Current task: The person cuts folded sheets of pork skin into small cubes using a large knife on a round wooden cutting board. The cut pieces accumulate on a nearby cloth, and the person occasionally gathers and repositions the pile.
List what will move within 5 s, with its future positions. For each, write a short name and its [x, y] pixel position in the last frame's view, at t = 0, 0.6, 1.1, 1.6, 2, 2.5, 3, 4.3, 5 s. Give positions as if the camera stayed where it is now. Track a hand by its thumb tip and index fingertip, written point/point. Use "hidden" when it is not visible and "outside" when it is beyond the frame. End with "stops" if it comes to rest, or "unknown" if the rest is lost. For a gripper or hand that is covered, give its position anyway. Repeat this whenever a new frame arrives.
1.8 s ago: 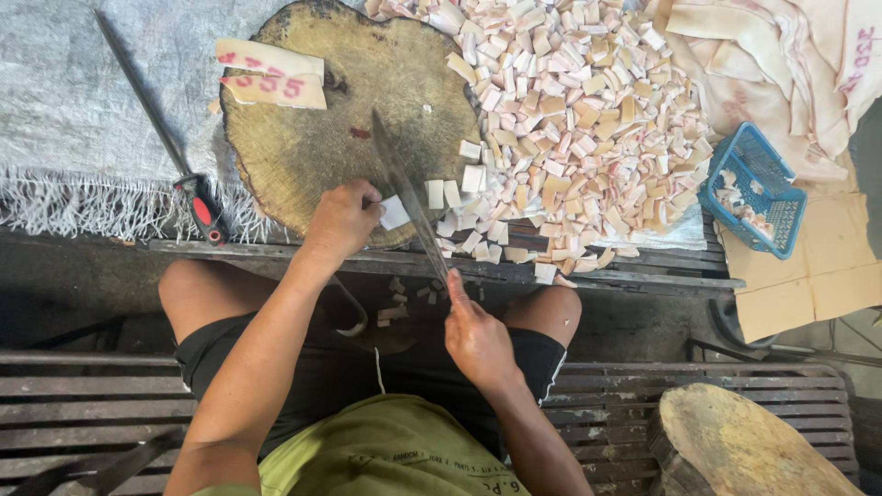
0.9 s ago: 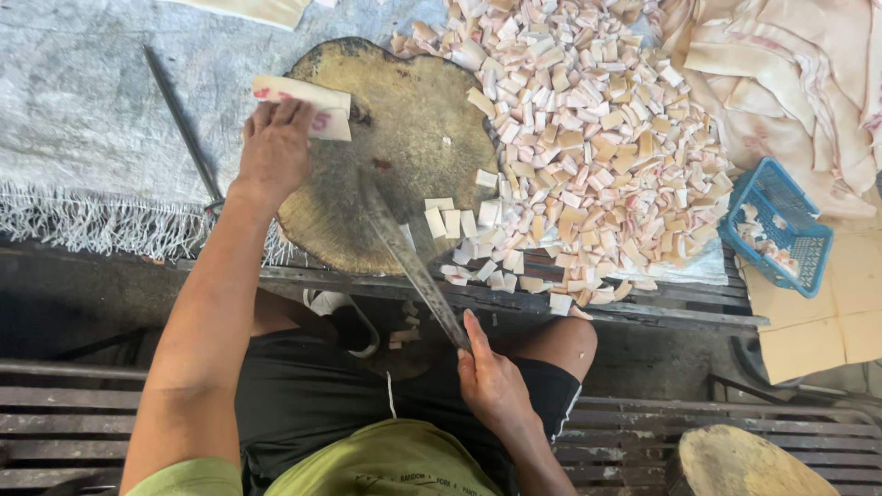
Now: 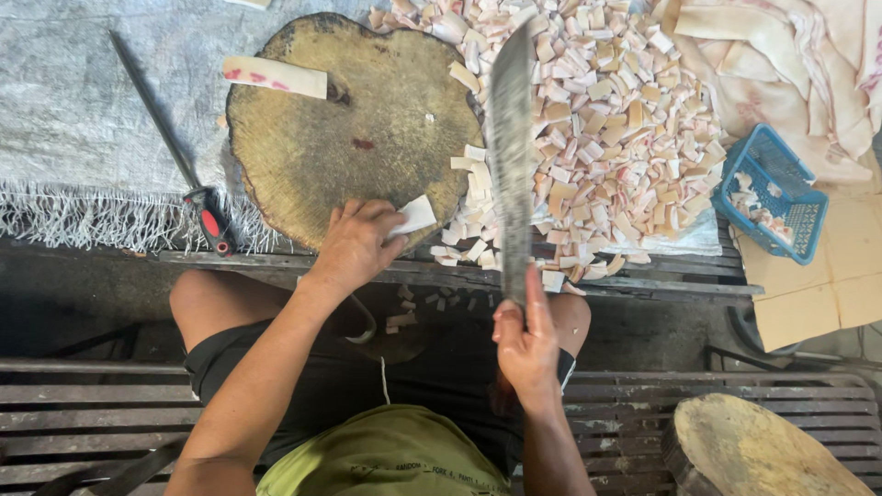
large knife: [514, 207] [522, 194] [520, 181] [490, 194] [459, 226] [511, 222] [505, 230] [527, 177] [434, 227]
pork skin strip with red spots: [276, 76] [276, 76] [276, 76] [276, 76] [276, 76] [280, 80] [397, 211] [386, 223] [391, 221]
left hand: [401, 243]/[402, 222] [401, 239]/[390, 188] [390, 239]/[383, 212] [393, 240]/[381, 222] [303, 169]/[311, 137] [279, 98]/[256, 77] [374, 228]/[394, 209] [377, 241]/[374, 205] [390, 238]/[383, 200]
right hand: [510, 309]/[534, 265] [511, 316]/[535, 277] [506, 313]/[529, 279] [484, 326]/[504, 288] [477, 324]/[493, 279] [515, 279]/[532, 246] [505, 296]/[521, 254] [501, 310]/[527, 277] [471, 318]/[477, 272]

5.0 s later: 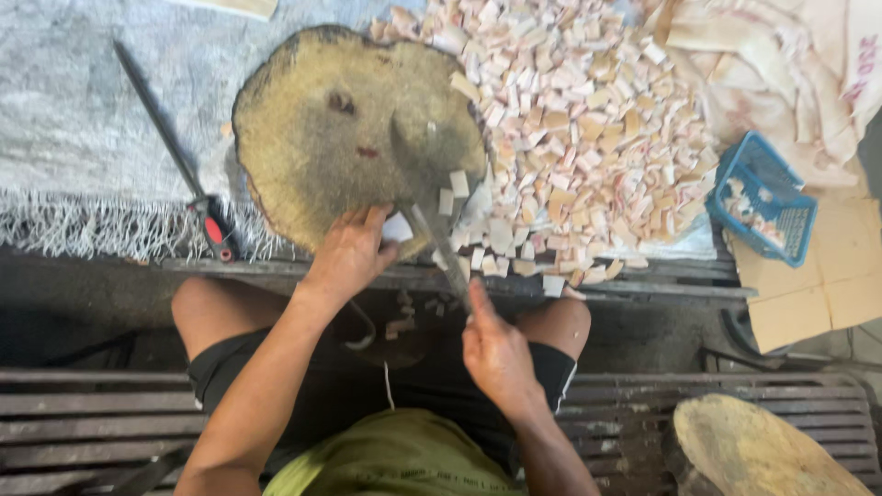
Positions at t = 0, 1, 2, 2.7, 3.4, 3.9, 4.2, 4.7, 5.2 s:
large knife: [436, 234] [496, 220] [475, 144] stops
large pale pork skin sheet: [227, 6] [227, 6] [227, 6] outside outside outside outside outside outside
left hand: [393, 245]/[386, 207] [419, 228]/[415, 209] [265, 89]/[250, 55] [230, 8]/outside outside outside outside outside outside
right hand: [474, 323]/[479, 278] [509, 281]/[527, 248] [274, 70]/[265, 61] [255, 28]/[254, 1] [248, 19]/outside [261, 8]/[255, 1] [244, 7]/outside outside [180, 68]/[165, 29]

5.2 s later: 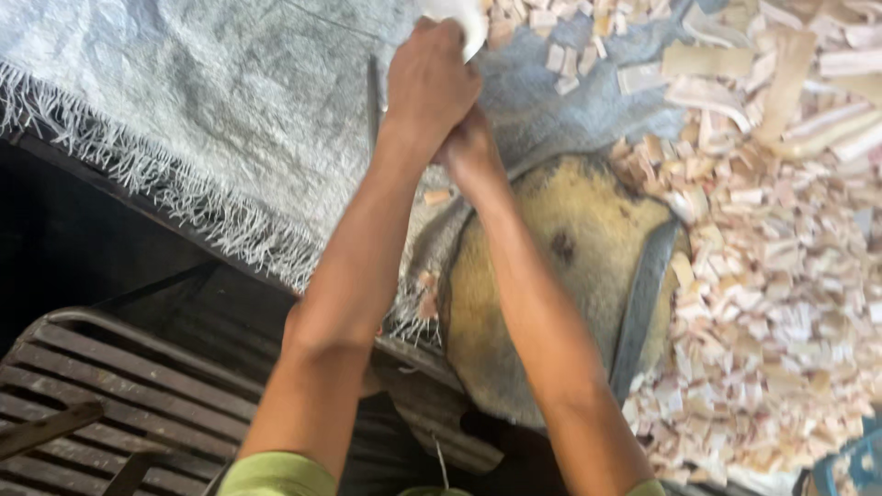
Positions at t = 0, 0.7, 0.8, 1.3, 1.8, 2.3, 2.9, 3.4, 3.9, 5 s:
large knife: [635, 331] [635, 331] [635, 331] [622, 307] [594, 353] [566, 370] [575, 372] [583, 373] [562, 372] [555, 363]
large pale pork skin sheet: [455, 21] [439, 194] [535, 215] [560, 354] [563, 339] [551, 352] [550, 351] [530, 384] [518, 382] [518, 358]
left hand: [466, 54]/[456, 36] [425, 157]/[443, 134] [502, 243]/[520, 215] [531, 326]/[486, 261] [522, 321]/[512, 295] [527, 351]/[506, 312] [526, 354]/[506, 313] [511, 391]/[505, 330] [506, 393]/[501, 346] [490, 336]/[488, 297]
right hand: [427, 124]/[434, 78] [578, 333]/[611, 306] [616, 406]/[653, 389] [584, 398]/[600, 383] [566, 445]/[567, 443] [553, 462]/[557, 456] [579, 490]/[598, 481] [559, 466]/[564, 465] [538, 459]/[553, 459] [535, 451]/[565, 420]

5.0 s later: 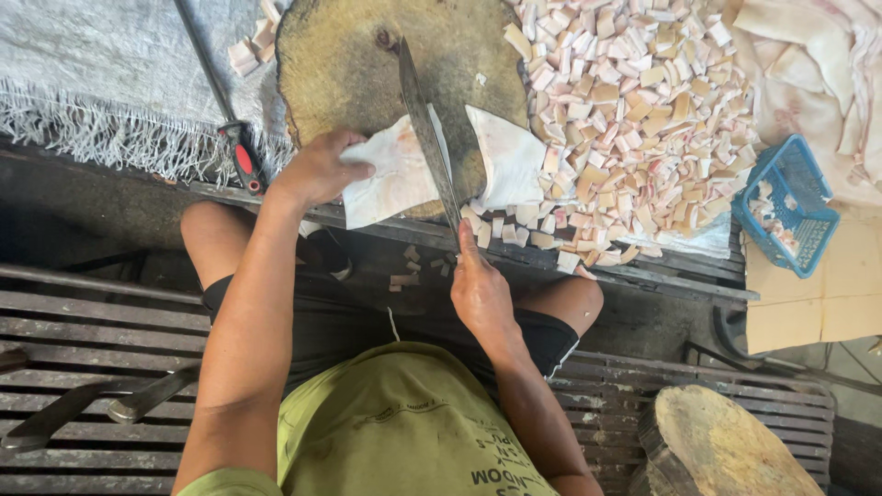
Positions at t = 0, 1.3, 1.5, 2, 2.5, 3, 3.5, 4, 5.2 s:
large knife: [438, 172] [456, 157] [717, 181] [460, 170] [456, 156] [449, 192] [590, 229] [552, 225] [483, 206]
large pale pork skin sheet: [395, 171] [416, 164] [412, 168] [410, 168] [412, 169] [404, 177] hidden hidden hidden
left hand: [372, 171]/[361, 140] [383, 158]/[369, 136] [381, 161]/[369, 141] [389, 153]/[378, 137] [364, 174]/[360, 153] [374, 183]/[392, 126] [403, 191]/[492, 143] [422, 173]/[482, 141] [413, 197]/[414, 163]
right hand: [458, 265]/[466, 219] [483, 259]/[495, 216] [565, 271]/[596, 251] [480, 265]/[492, 224] [485, 269]/[503, 225] [477, 284]/[497, 243] [562, 290]/[592, 260] [532, 280]/[557, 254] [480, 282]/[501, 246]

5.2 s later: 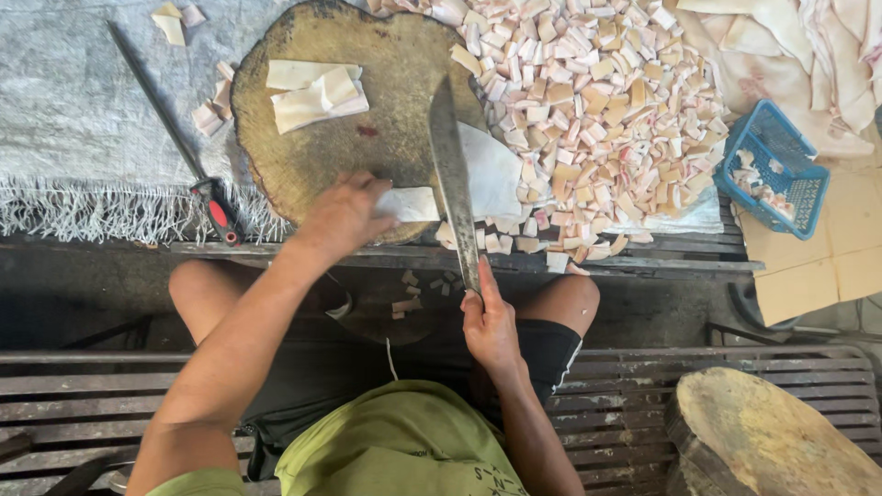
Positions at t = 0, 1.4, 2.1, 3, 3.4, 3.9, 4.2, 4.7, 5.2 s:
large knife: [460, 220] [495, 158] [416, 223] [457, 192] [456, 185] [463, 189] [458, 197] [433, 187] [410, 215]
white pork skin strip: [402, 205] [390, 205] [383, 209] hidden hidden hidden hidden hidden hidden
white pork skin strip: hidden hidden hidden hidden hidden [394, 167] [391, 198] [397, 197] [387, 200]
left hand: [389, 223]/[385, 190] [380, 232]/[376, 208] [358, 236]/[348, 203] [304, 106]/[297, 92] [306, 116]/[308, 86] [394, 162]/[407, 134] [394, 216]/[387, 185] [386, 217]/[385, 195] [352, 189]/[344, 157]
right hand: [471, 296]/[486, 256] [490, 295]/[508, 259] [461, 304]/[467, 260] [487, 272]/[495, 234] [480, 260]/[487, 226] [480, 264]/[492, 228] [479, 284]/[489, 245] [477, 290]/[485, 256] [467, 303]/[468, 263]

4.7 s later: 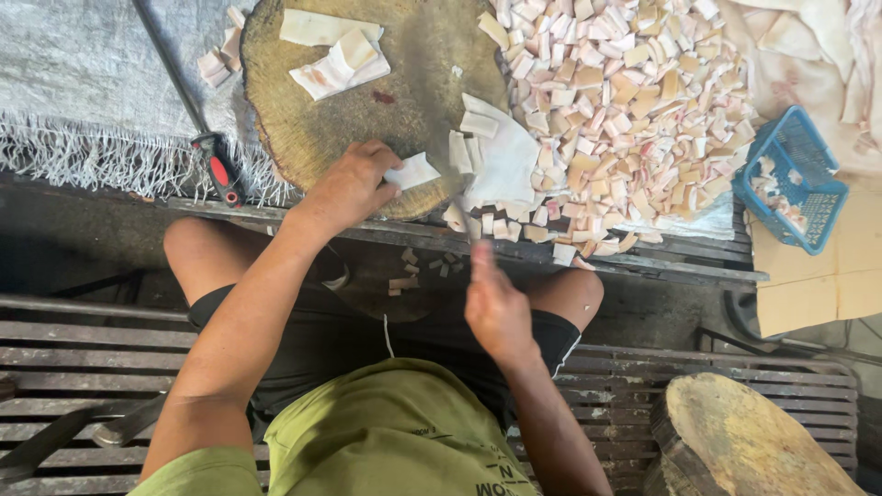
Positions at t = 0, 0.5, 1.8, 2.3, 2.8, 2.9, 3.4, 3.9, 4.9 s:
large knife: [448, 165] [421, 193] [469, 184] [469, 189] [573, 161] [513, 165] [488, 155] [474, 157] [426, 215]
pinkish white pork skin strip: [340, 72] [340, 72] [401, 175] [389, 156] [409, 185] [406, 185] [404, 187] [408, 185] [396, 187]
short pork skin scrap: [356, 50] [356, 50] [406, 157] [364, 138] [317, 117] [317, 117] [317, 117] [317, 117] [327, 114]
left hand: [395, 192]/[396, 168] [362, 159]/[356, 124] [410, 166]/[403, 144] [350, 129]/[328, 85] [399, 210]/[396, 166] [389, 216]/[384, 171] [375, 211]/[376, 184] [387, 208]/[387, 181] [325, 138]/[308, 97]
right hand: [482, 276]/[496, 242] [471, 288]/[477, 248] [489, 270]/[500, 232] [489, 272]/[499, 233] [528, 279]/[561, 255] [495, 279]/[519, 244] [489, 277]/[509, 242] [485, 281]/[499, 243] [468, 312]/[471, 268]

